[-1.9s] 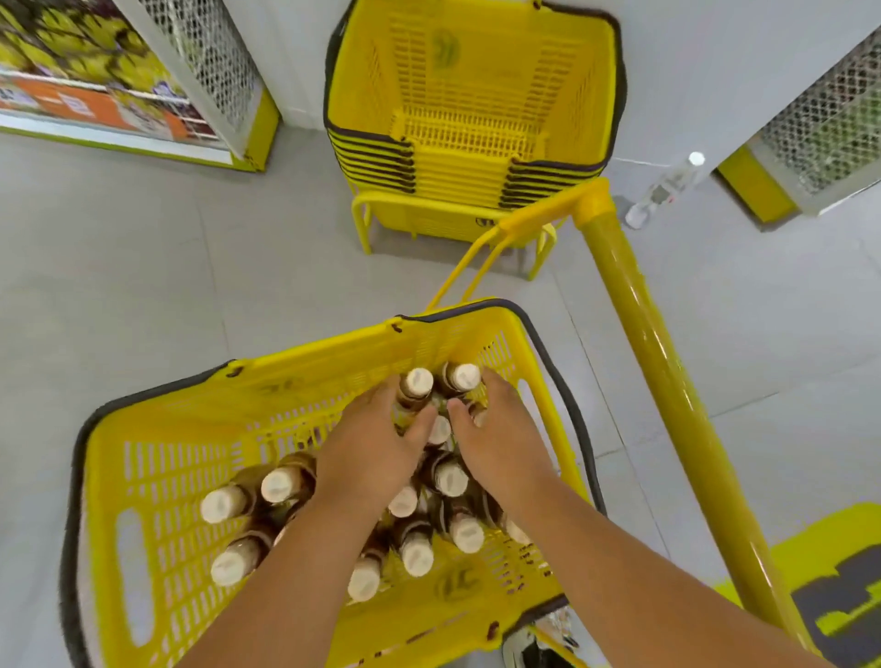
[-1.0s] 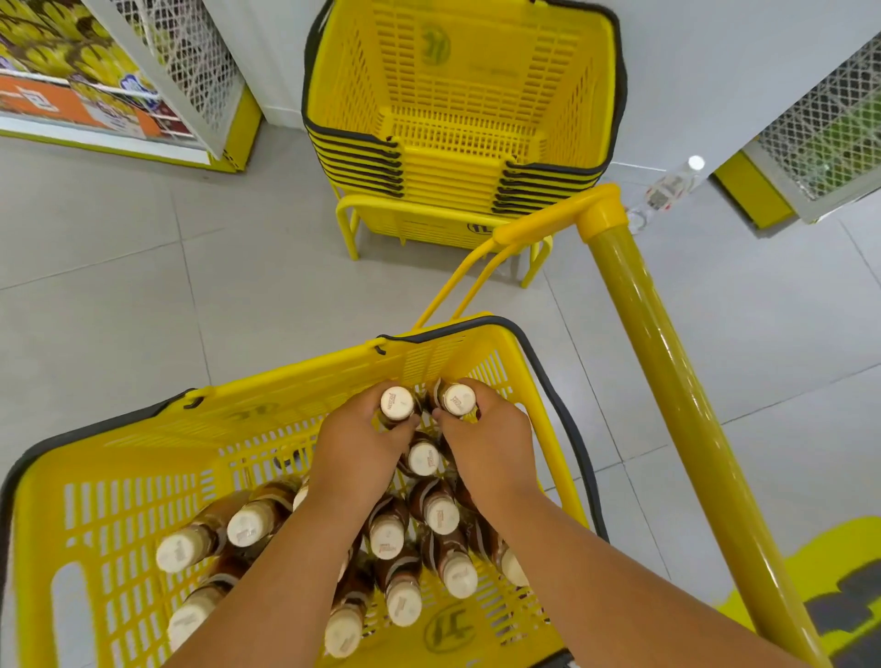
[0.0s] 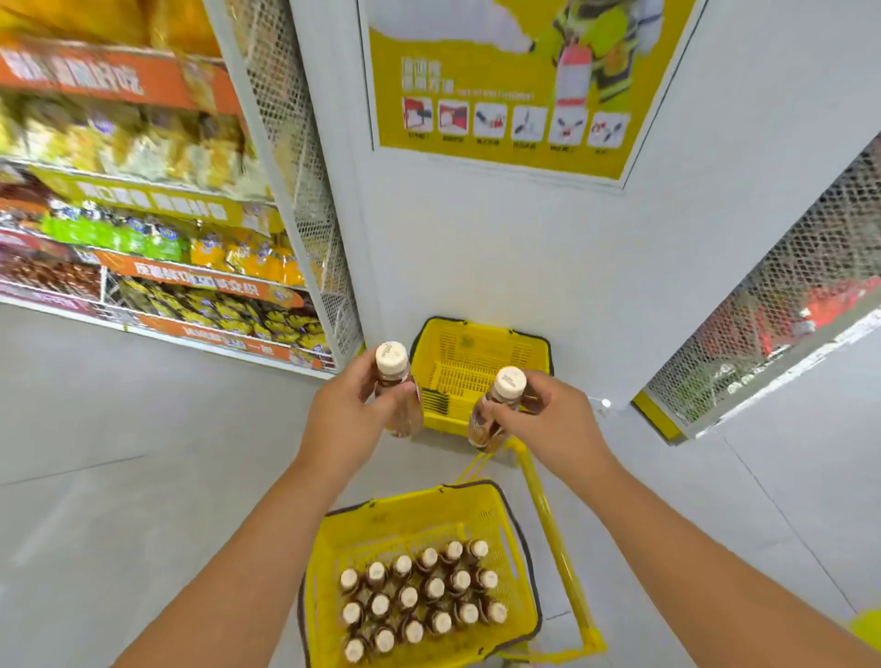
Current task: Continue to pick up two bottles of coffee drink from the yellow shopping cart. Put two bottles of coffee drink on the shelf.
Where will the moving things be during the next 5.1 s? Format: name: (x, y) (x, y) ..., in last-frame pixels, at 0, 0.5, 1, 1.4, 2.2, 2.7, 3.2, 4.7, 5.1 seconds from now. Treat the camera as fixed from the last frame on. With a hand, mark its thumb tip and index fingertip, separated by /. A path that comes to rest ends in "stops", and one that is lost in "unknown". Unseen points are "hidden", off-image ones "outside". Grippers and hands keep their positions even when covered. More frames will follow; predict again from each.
brown Nescafe coffee bottle: (398, 395) (251, 218) hidden hidden hidden hidden hidden hidden hidden
brown Nescafe coffee bottle: (496, 409) (522, 225) outside hidden hidden hidden hidden hidden hidden
left hand: (408, 384)/(401, 354) (260, 126)/(259, 68) unknown
right hand: (487, 403)/(495, 384) (520, 139)/(525, 117) unknown

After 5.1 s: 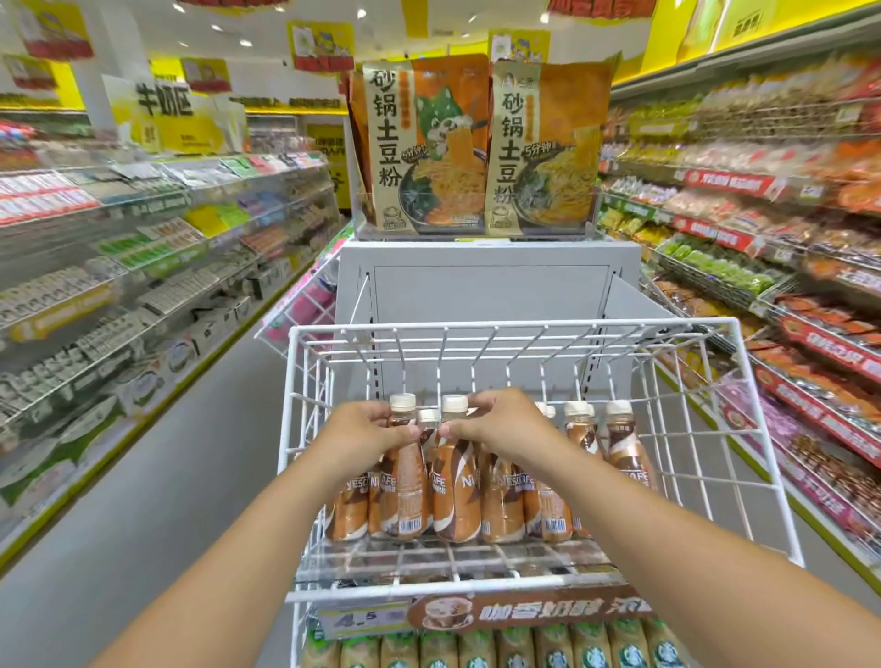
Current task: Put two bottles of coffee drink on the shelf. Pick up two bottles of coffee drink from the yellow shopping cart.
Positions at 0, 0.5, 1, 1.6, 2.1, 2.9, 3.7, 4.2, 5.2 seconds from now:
left hand: (423, 428)/(406, 407) (426, 436)/(393, 415) (415, 413)/(390, 392) (487, 460)/(444, 404) (547, 540)/(490, 455) unknown
right hand: (435, 429)/(462, 400) (432, 436)/(461, 439) (442, 426)/(463, 406) (534, 462)/(541, 399) (605, 544)/(614, 446) unknown

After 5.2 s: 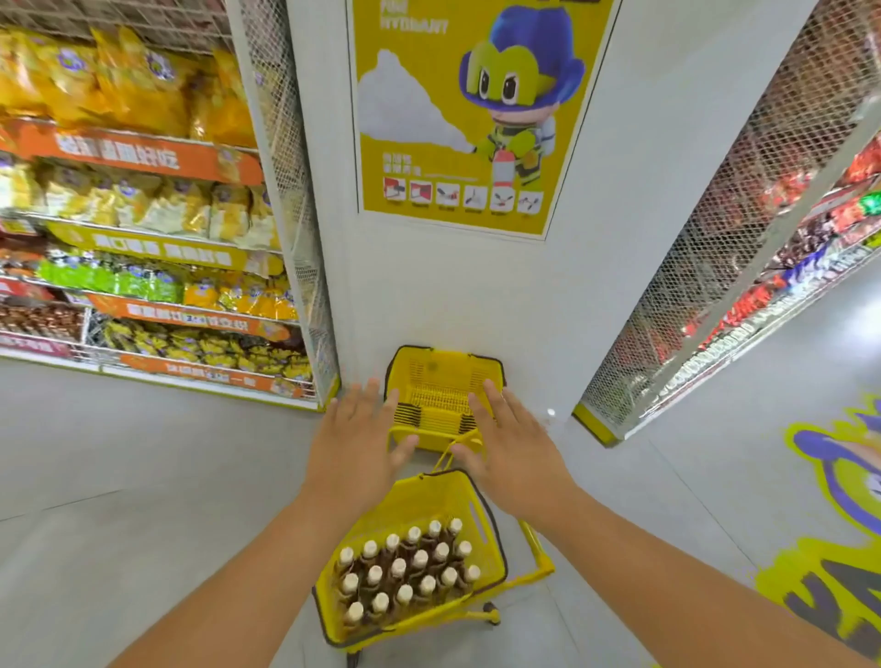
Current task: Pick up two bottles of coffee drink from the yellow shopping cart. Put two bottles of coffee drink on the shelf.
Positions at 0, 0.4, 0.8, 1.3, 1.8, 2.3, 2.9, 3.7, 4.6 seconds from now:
brown Nescafe coffee bottle: (432, 534) (432, 534) (432, 534) (432, 534) (433, 531) (432, 525) (431, 452) (361, 266) outside
brown Nescafe coffee bottle: (452, 533) (452, 533) (452, 533) (452, 533) (450, 526) (452, 519) (462, 457) (465, 252) (204, 299)
left hand: (414, 432)/(388, 395) (448, 442)/(420, 428) (449, 483)/(431, 469) (441, 528)/(428, 508) (442, 534)/(436, 526) (439, 526)/(436, 517) (436, 458)/(428, 442) (365, 235)/(359, 209) outside
right hand: (456, 442)/(472, 390) (485, 432)/(482, 403) (461, 486)/(467, 463) (447, 519)/(456, 504) (447, 527)/(455, 510) (450, 520)/(451, 514) (458, 462)/(462, 448) (451, 226)/(448, 201) (127, 248)/(91, 210)

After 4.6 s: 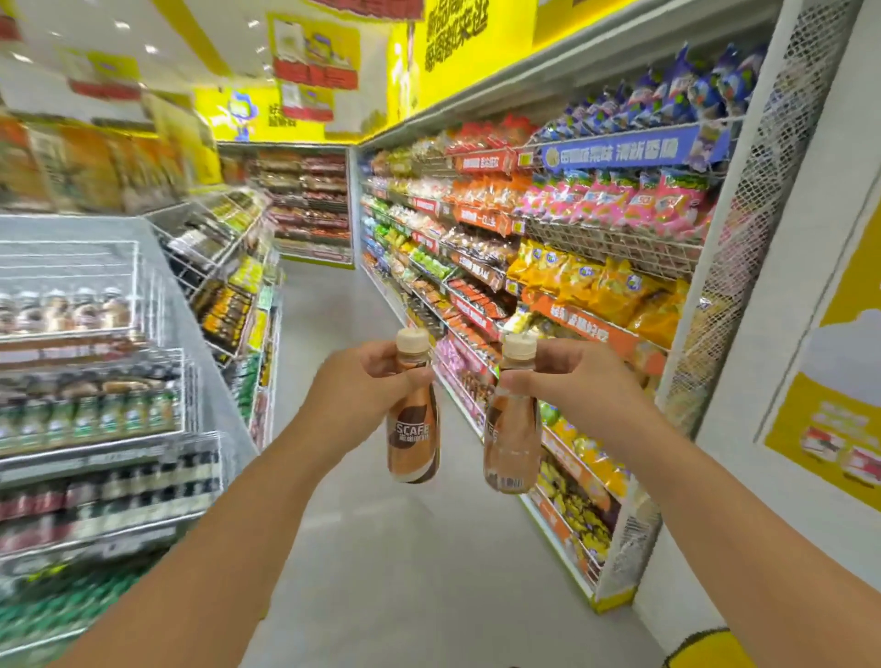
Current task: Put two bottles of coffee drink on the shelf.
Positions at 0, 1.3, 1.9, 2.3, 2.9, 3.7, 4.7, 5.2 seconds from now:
brown Nescafe coffee bottle: (412, 409) outside outside outside outside outside outside outside
brown Nescafe coffee bottle: (513, 416) outside (30, 281) (42, 278) (105, 296) (138, 317) (131, 315) (129, 311)
left hand: (433, 374)/(429, 348) outside outside outside outside outside outside outside
right hand: (504, 381)/(503, 363) outside (17, 259)/(22, 255) (25, 255)/(40, 256) (93, 276)/(105, 282) (129, 295)/(130, 296) (109, 292)/(129, 283) (47, 306)/(85, 292)

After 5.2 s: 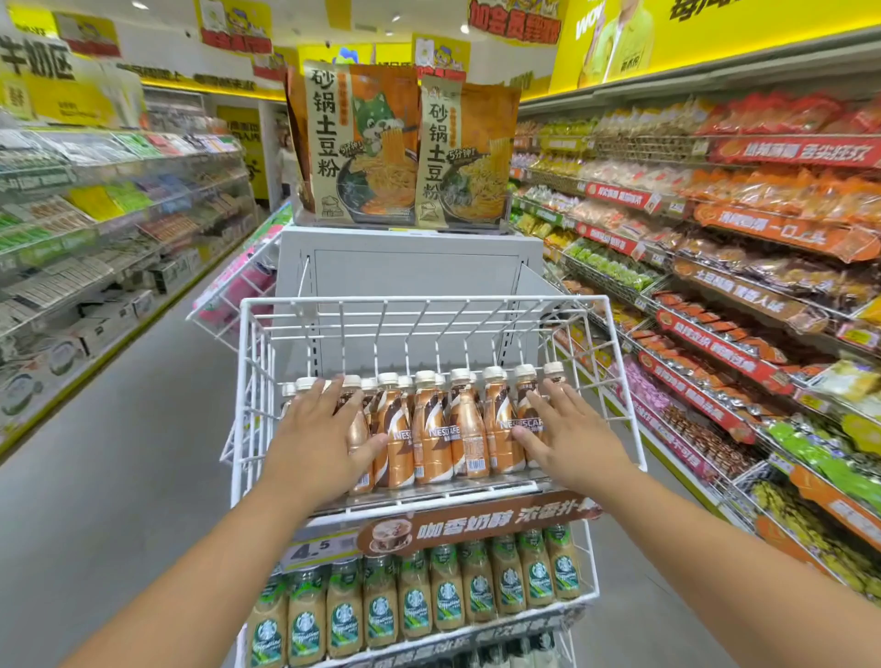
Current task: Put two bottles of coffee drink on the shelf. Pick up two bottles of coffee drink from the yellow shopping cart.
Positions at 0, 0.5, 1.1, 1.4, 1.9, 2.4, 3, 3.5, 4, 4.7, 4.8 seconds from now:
left hand: (382, 429)/(358, 384) (508, 553)/(456, 465) outside unknown
right hand: (515, 423)/(530, 384) (644, 539)/(645, 460) outside unknown

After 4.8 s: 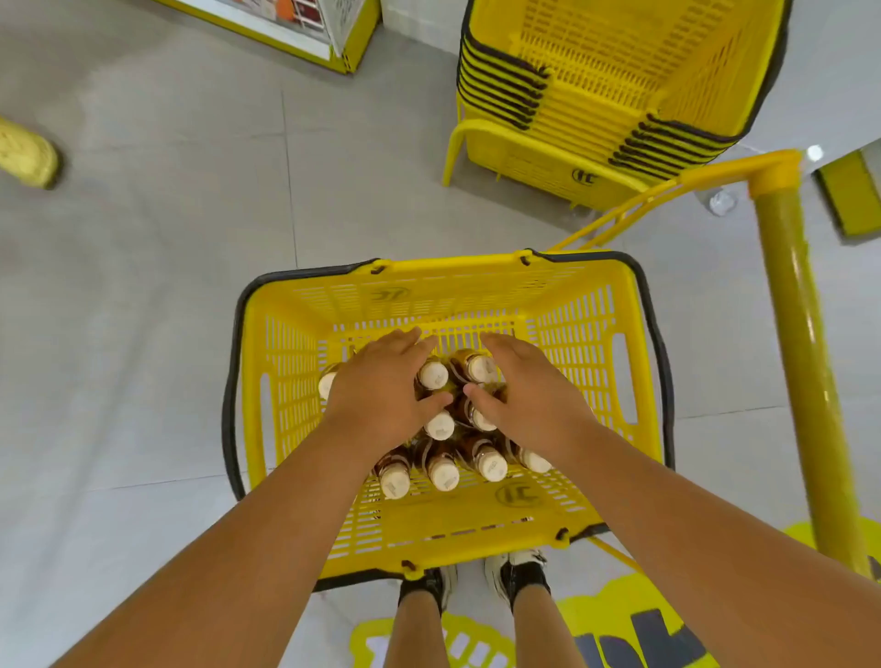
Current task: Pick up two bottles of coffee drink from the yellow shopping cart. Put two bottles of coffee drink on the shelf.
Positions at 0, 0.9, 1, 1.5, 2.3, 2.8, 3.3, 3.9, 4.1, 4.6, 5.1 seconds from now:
brown Nescafe coffee bottle: (431, 380) (442, 374) (442, 371) (423, 356) hidden hidden hidden hidden hidden hidden hidden
brown Nescafe coffee bottle: (471, 370) (479, 364) (483, 361) (499, 350) hidden hidden hidden hidden hidden hidden hidden
left hand: (451, 388)/(434, 324) (450, 377)/(442, 356) (453, 374)/(448, 350) (452, 369)/(428, 312) unknown
right hand: (468, 382)/(484, 327) (477, 371)/(469, 355) (481, 367)/(474, 355) (486, 367)/(492, 322) unknown

